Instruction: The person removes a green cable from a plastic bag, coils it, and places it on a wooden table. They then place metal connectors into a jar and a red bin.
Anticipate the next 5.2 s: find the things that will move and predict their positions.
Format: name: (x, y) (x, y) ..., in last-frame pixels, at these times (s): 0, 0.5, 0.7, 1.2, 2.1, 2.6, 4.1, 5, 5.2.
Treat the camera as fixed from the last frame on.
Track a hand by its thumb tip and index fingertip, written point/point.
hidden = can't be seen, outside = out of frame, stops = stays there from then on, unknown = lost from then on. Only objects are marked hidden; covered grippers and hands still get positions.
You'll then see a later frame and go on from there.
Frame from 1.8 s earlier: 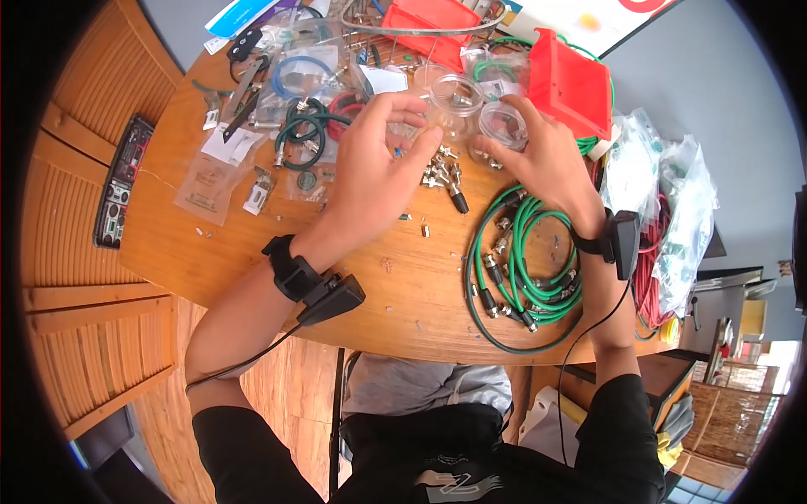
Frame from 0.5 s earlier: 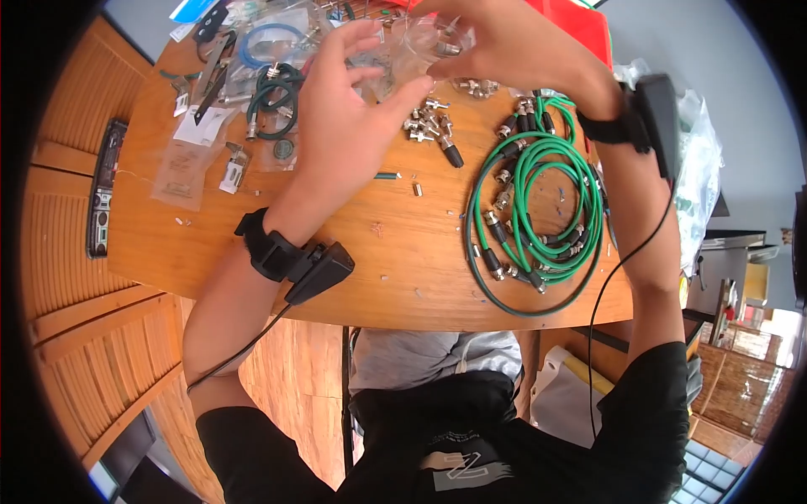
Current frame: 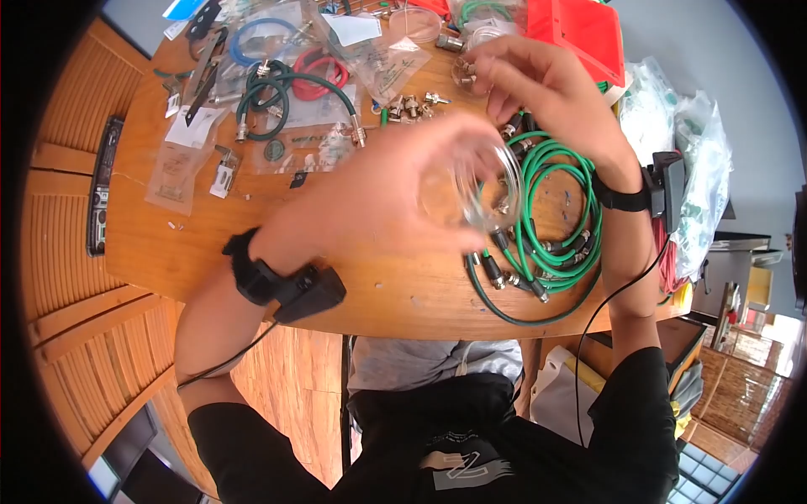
clear plastic jar: (470, 186) (483, 277) (485, 262) (488, 267) (486, 270) (485, 268) (488, 240) (487, 236) (488, 231)
small silver connector: hidden hidden hidden (443, 114) (443, 114) (473, 130) hidden hidden hidden
left hand: (472, 244)/(503, 145) (469, 307)/(522, 256) (474, 297)/(520, 239) (474, 306)/(520, 242) (476, 309)/(513, 254) (477, 308)/(522, 247) (479, 284)/(509, 220) (478, 287)/(515, 218) (482, 282)/(510, 213)
right hand: (481, 75)/(469, 67) (459, 136)/(434, 111) (466, 139)/(450, 117) (497, 200)/(499, 178) (524, 268)/(509, 229) (493, 161)/(485, 136) (516, 195)/(507, 176) (456, 121)/(452, 103) (522, 204)/(521, 190)

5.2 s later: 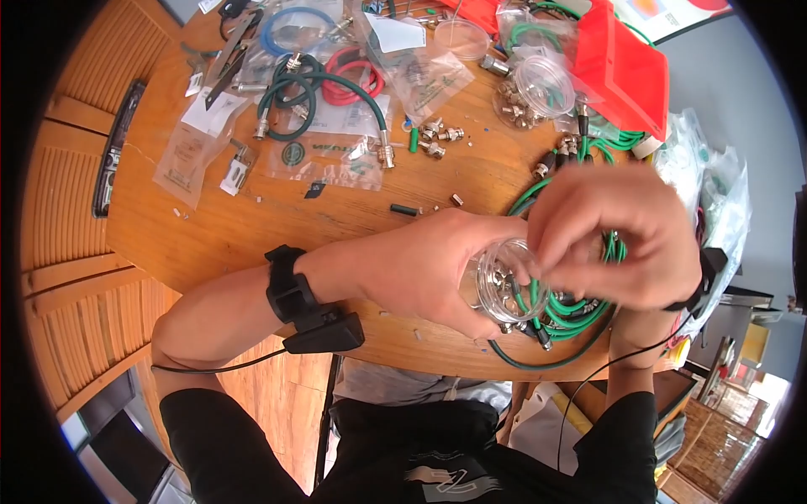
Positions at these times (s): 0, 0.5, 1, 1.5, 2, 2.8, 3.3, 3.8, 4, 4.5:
clear plastic jar: (507, 281) (506, 283) (505, 283) (508, 282) (507, 281) (504, 295) (510, 252) (492, 170) (470, 131) (484, 168)
small silver connector: (432, 129) (432, 129) (432, 129) (432, 129) (432, 129) (423, 159) (498, 148) hidden hidden hidden
short green cable piece: (414, 140) (414, 140) (414, 140) (414, 140) (414, 140) (407, 166) (410, 166) hidden hidden hidden
left hand: (492, 333)/(533, 266) (487, 336)/(542, 263) (487, 332)/(530, 267) (485, 337)/(535, 269) (485, 335)/(532, 272) (479, 344)/(538, 282) (501, 324)/(552, 236) (512, 251)/(530, 124) (504, 197)/(504, 82) (499, 224)/(515, 132)
right hand: (551, 268)/(555, 256) (494, 149)/(492, 124) (534, 240)/(536, 226) (478, 185)/(476, 155) (496, 171)/(491, 155) (432, 175)/(411, 143) (511, 166)/(517, 151) (583, 189)/(582, 172) (607, 150)/(604, 147) (534, 34)/(535, 24)

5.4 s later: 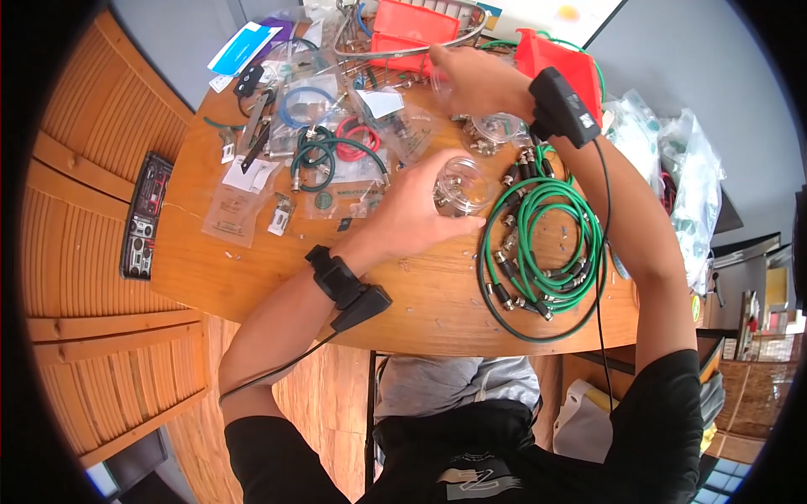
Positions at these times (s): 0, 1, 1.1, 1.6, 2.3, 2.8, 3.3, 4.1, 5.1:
clear plastic jar: (463, 188) (454, 178) (453, 177) (467, 198) (462, 187) (460, 162) stops
clear round jar lid: (440, 86) (513, 141) (522, 138) (478, 186) (466, 177) (460, 152) stops
red plastic bin: (562, 66) (562, 66) (562, 66) (562, 66) (562, 66) (562, 66) (562, 66) (558, 83) (452, 166)
black connector with green stub: hidden hidden hidden hidden hidden hidden hidden (543, 182) (522, 174)
left hand: (477, 222)/(471, 159) (474, 214)/(465, 139) (471, 211)/(462, 138) (485, 227)/(478, 153) (488, 222)/(470, 141) (470, 202)/(453, 122) (467, 189)/(466, 122) (449, 141)/(449, 135) (381, 141)/(419, 126)
right hand: (443, 95)/(437, 61) (510, 169)/(523, 116) (523, 164)/(526, 104) (492, 227)/(481, 136) (473, 242)/(462, 151) (477, 199)/(463, 143) (476, 200)/(468, 145) (585, 135)/(594, 117) (587, 218)/(585, 187)

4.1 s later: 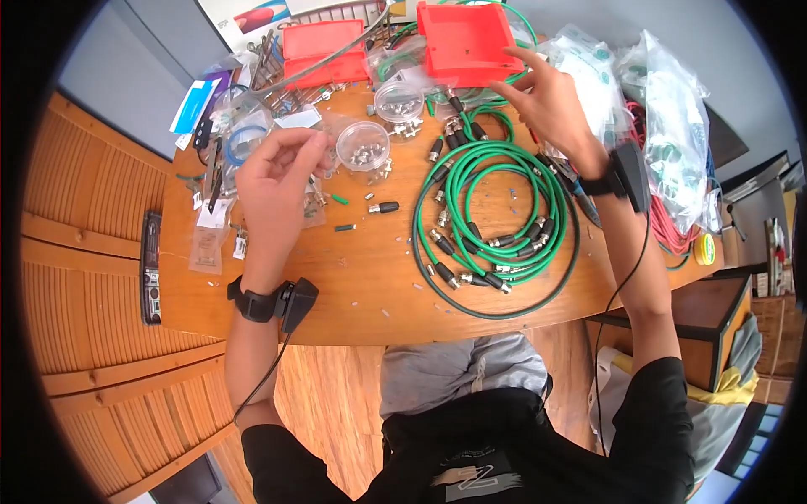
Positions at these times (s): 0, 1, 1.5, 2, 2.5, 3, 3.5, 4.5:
red plastic bin: (470, 43) (362, 161) (415, 298) (406, 301) (396, 314) (388, 313) (389, 323) (391, 320)
black-sleeved metal connector: (383, 207) (383, 207) (383, 207) (383, 207) (383, 207) (383, 207) (383, 207) (417, 308)
black connector with green stub: (436, 147) (436, 146) (435, 146) (437, 145) (449, 281) (416, 326) (404, 351) (403, 350)
left hand: (318, 143)/(323, 137) (258, 166)/(297, 139) (405, 274)/(441, 232) (401, 276)/(444, 234) (402, 281)/(445, 240) (396, 289)/(443, 255) stops
right hand: (498, 84)/(508, 62) (443, 170)/(429, 137) (432, 155)/(435, 133) (431, 170)/(430, 143) (463, 285)/(432, 257) (455, 197)/(455, 173) (385, 211)/(379, 195) (449, 183)/(443, 165)

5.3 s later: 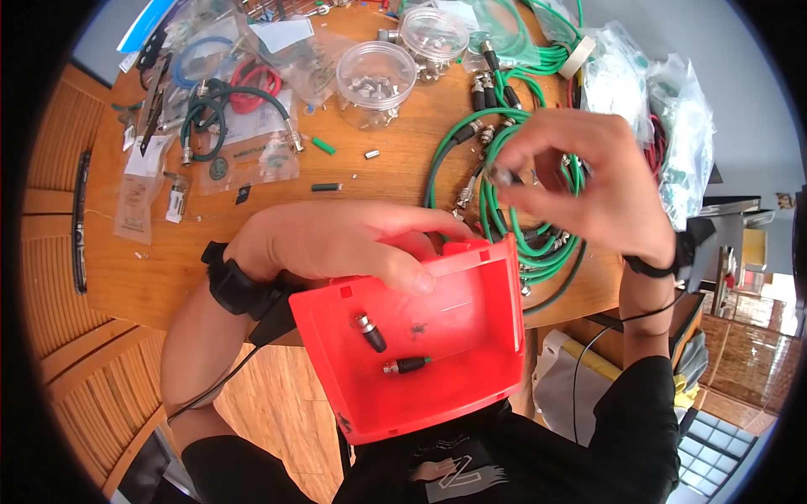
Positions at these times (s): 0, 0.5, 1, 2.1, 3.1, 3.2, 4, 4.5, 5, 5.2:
red plastic bin: (414, 340) (422, 343) (420, 340) (421, 343) (416, 345) (419, 347) (483, 420) (471, 454) (464, 453) (467, 447)
black-sleeved metal connector: (371, 333) (350, 345) (350, 345) (354, 346) (352, 345) (353, 345) (384, 407) (398, 438) (448, 429) (479, 420)
black connector with green stub: (406, 365) (409, 365) (410, 366) (414, 361) (400, 295) (405, 297) (475, 379) (476, 406) stops
black-sleeved metal connector: (504, 176) (412, 313) (397, 328) (401, 339) hidden hidden hidden hidden hidden hidden
black-sleeved metal connector: (489, 92) (489, 92) (489, 92) (508, 289) (472, 267) hidden hidden hidden hidden hidden
black-sleeved metal connector: (478, 94) (478, 94) (478, 94) (478, 94) (507, 227) (504, 269) hidden hidden hidden hidden
left hand: (426, 296)/(462, 246) (432, 301)/(466, 249) (432, 296)/(465, 248) (436, 283)/(463, 240) (435, 285)/(464, 243) (433, 287)/(463, 242) (477, 383)/(499, 304) (469, 415)/(489, 353) (453, 423)/(475, 357) (453, 419)/(476, 350)
right hand: (520, 202)/(522, 177) (510, 218)/(512, 203) (507, 100)/(509, 77) (506, 291)/(510, 276) (515, 242)/(517, 226) (506, 283)/(499, 261) (551, 294)/(561, 281) (495, 250)/(492, 224) (496, 273)/(495, 246) (512, 302)/(505, 278)

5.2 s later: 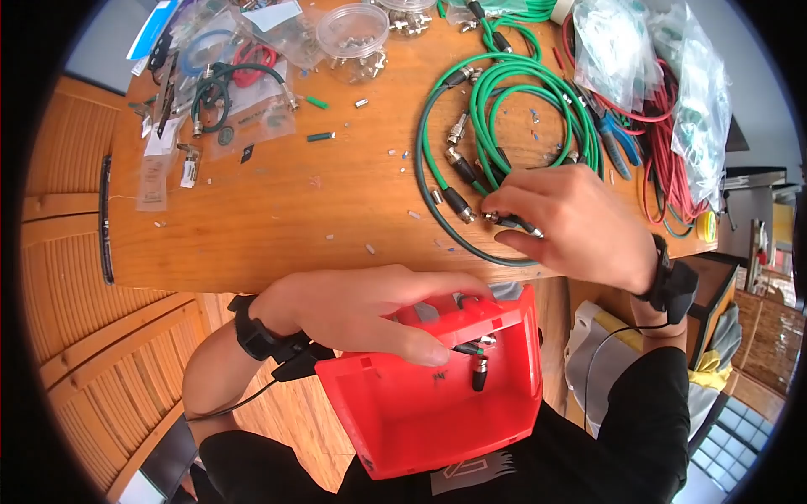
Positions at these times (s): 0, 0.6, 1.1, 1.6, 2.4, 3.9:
red plastic bin: (436, 384) (441, 384) (363, 185) (410, 182) (536, 4) outside
black-sleeved metal connector: (479, 373) (515, 367) (303, 200) (461, 253) hidden hidden
black connector with green stub: (468, 349) (475, 342) (369, 169) (446, 202) hidden hidden
black-sleeved metal connector: hidden hidden (368, 141) (457, 159) hidden hidden
black-sleeved metal connector: hidden hidden (365, 118) (438, 137) hidden hidden
black-sleeved metal connector: hidden hidden (425, 128) (481, 130) hidden hidden
left hand: (439, 362)/(478, 293) (451, 363)/(489, 284) (281, 133)/(329, 95) (324, 126)/(353, 85) (442, 21)/(450, 14) outside
right hand: (515, 239)/(502, 210) (453, 197)/(457, 171) (556, 108)/(555, 107) (573, 160)/(550, 137) (586, 1)/(558, 9) (389, 310)/(411, 194)

